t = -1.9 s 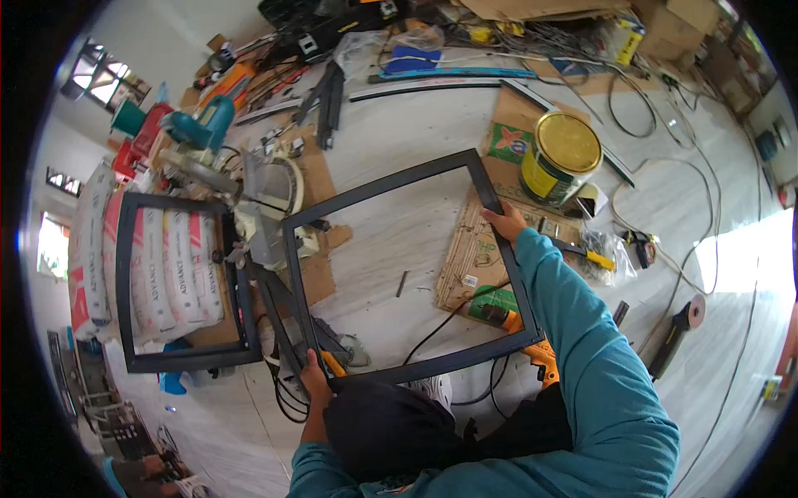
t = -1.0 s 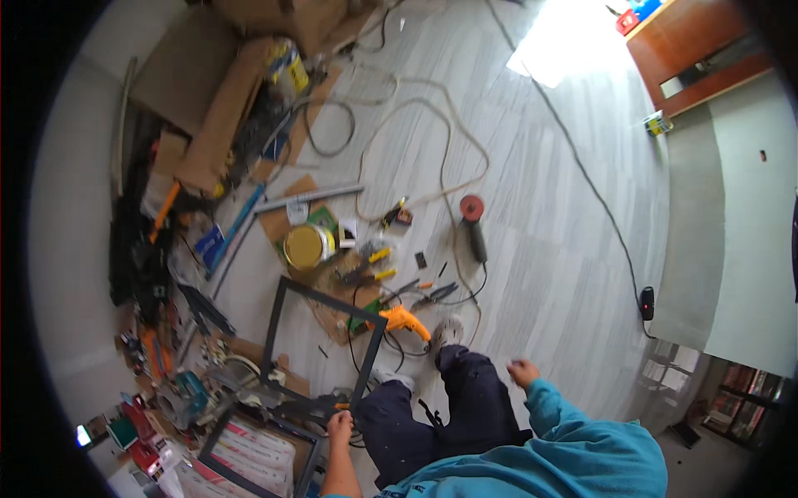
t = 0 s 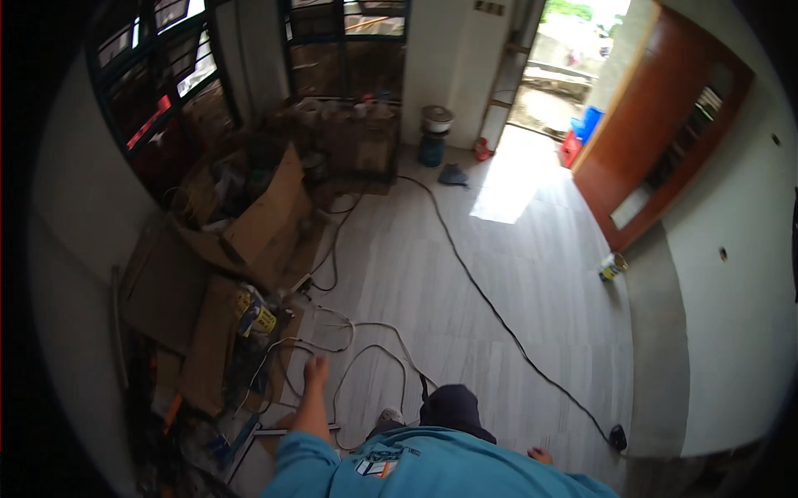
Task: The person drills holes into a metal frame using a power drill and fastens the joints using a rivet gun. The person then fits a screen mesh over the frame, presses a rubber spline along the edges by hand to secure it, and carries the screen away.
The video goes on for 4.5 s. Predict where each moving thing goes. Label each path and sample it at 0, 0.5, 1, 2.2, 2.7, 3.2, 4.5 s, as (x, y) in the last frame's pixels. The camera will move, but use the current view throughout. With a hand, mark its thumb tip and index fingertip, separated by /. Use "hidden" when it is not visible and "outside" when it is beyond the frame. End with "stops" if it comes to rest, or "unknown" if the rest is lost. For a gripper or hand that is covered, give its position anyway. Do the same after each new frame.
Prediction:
dark screen mesh sheet: hidden hidden (260, 158) (260, 158) (259, 159) (245, 147) (260, 170)
dark screen mesh sheet: hidden hidden (260, 158) (260, 158) (259, 159) (245, 147) (254, 173)
left hand: (327, 357)/(324, 362) (367, 326)/(363, 338) (323, 206)/(325, 215) (359, 170)/(360, 173) (363, 168)/(366, 172) (367, 161)/(372, 165) (443, 209)/(444, 214)
right hand: (529, 449)/(532, 447) (534, 278)/(533, 281) (451, 205)/(451, 208) (287, 153)/(291, 155) (261, 161)/(267, 162) (242, 130)/(241, 130) (308, 87)/(290, 86)

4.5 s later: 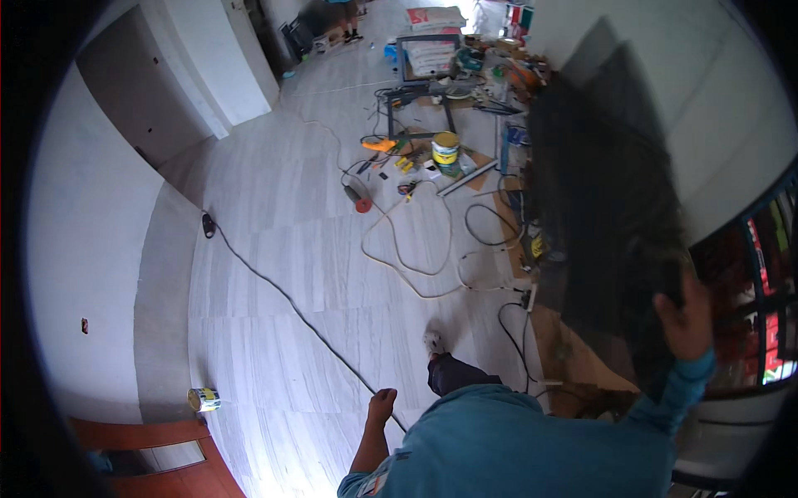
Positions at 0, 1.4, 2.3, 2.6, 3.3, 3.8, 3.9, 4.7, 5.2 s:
dark screen mesh sheet: (607, 218) (287, 80) (349, 62) (373, 56) (394, 55) (418, 41) (416, 36) (393, 30) (396, 32)
dark screen mesh sheet: (607, 205) (286, 79) (349, 61) (373, 55) (394, 55) (418, 41) (416, 36) (393, 30) (396, 32)
left hand: (392, 391)/(391, 391) (252, 99)/(250, 100) (328, 46)/(328, 47) (349, 42)/(350, 44) (370, 47)/(370, 50) (352, 41)/(350, 45) (352, 42)/(349, 46) (387, 9)/(390, 18) (389, 29)/(394, 30)
right hand: (663, 301)/(677, 265) (312, 70)/(318, 68) (345, 70)/(354, 75) (363, 57)/(370, 61) (390, 24)/(395, 28) (409, 18)/(418, 20) (407, 15)/(415, 17) (376, 19)/(382, 16) (370, 20)/(378, 21)

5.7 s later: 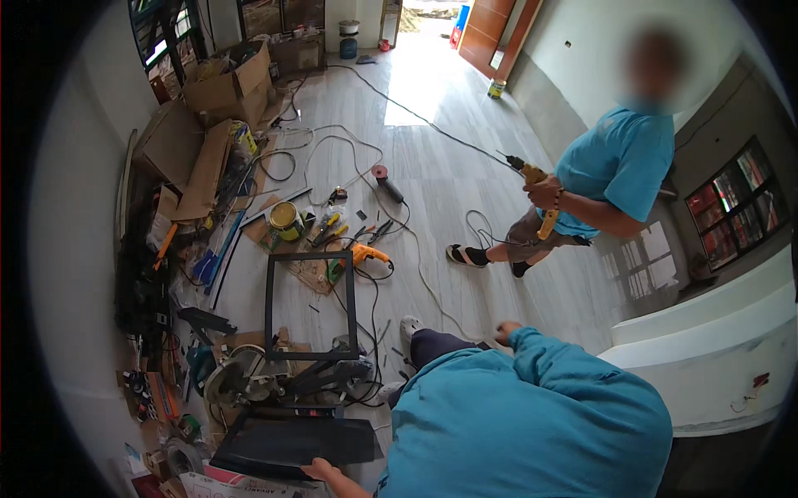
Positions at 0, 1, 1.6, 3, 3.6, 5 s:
dark screen mesh sheet: (305, 444) (347, 440) (341, 431) (293, 309) (325, 249) (328, 262)
dark screen mesh sheet: (305, 444) (349, 437) (345, 428) (302, 350) (304, 433) (293, 436)
left hand: (312, 462)/(302, 466) (351, 457)/(350, 457) (354, 455)/(348, 457) (329, 379)/(340, 386) (310, 438)/(316, 441) (314, 416)/(306, 422)
right hand: (494, 339)/(497, 331) (477, 341)/(476, 328) (480, 332)/(476, 322) (352, 258)/(352, 259) (363, 236)/(360, 230) (359, 250)/(360, 244)

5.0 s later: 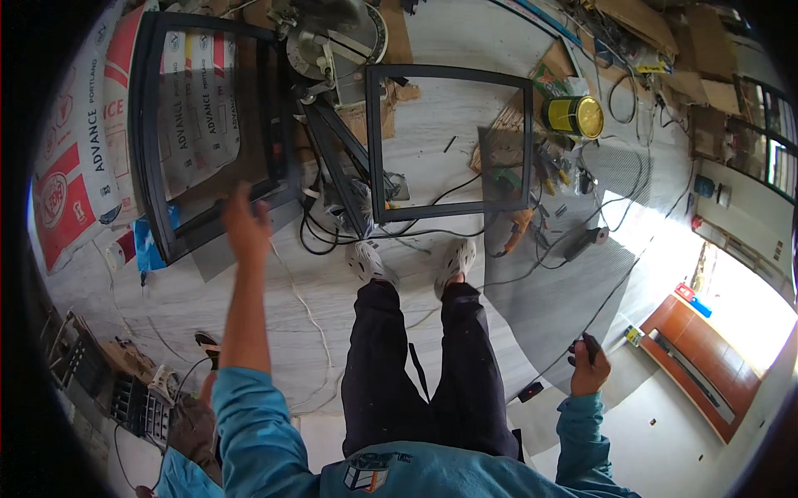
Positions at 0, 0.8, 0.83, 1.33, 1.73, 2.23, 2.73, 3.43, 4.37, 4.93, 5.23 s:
dark screen mesh sheet: (561, 255) (447, 159) (448, 159) (451, 155) stops
left hand: (264, 207)/(248, 191) (389, 159)/(377, 157) (388, 158)/(376, 156) (376, 161)/(364, 154) (377, 161)/(365, 153) (378, 161)/(366, 154) (385, 161)/(373, 153) (381, 163)/(369, 155) (389, 164)/(377, 155) stops
right hand: (580, 343)/(585, 335) (443, 213)/(439, 215) (442, 213)/(438, 216) (513, 174)/(519, 170) (498, 166)/(515, 159) (520, 170)/(529, 162) (518, 169)/(526, 162) stops

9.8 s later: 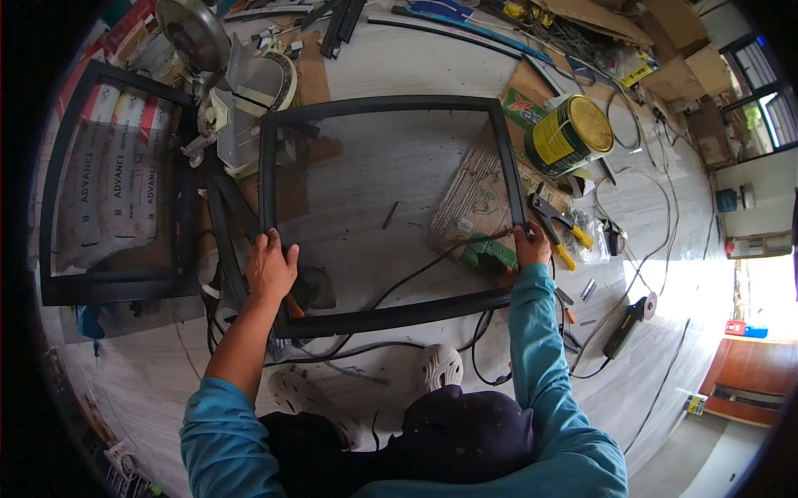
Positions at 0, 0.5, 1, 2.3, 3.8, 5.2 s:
dark screen mesh sheet: (391, 222) (389, 221) (388, 218) (133, 173) (78, 232) hidden
dark screen mesh sheet: (120, 205) (120, 205) (120, 205) (120, 205) (98, 224) hidden
left hand: (292, 248)/(271, 231) (292, 247)/(271, 231) (297, 243)/(274, 230) (187, 324)/(197, 321) (97, 354)/(86, 320) unknown

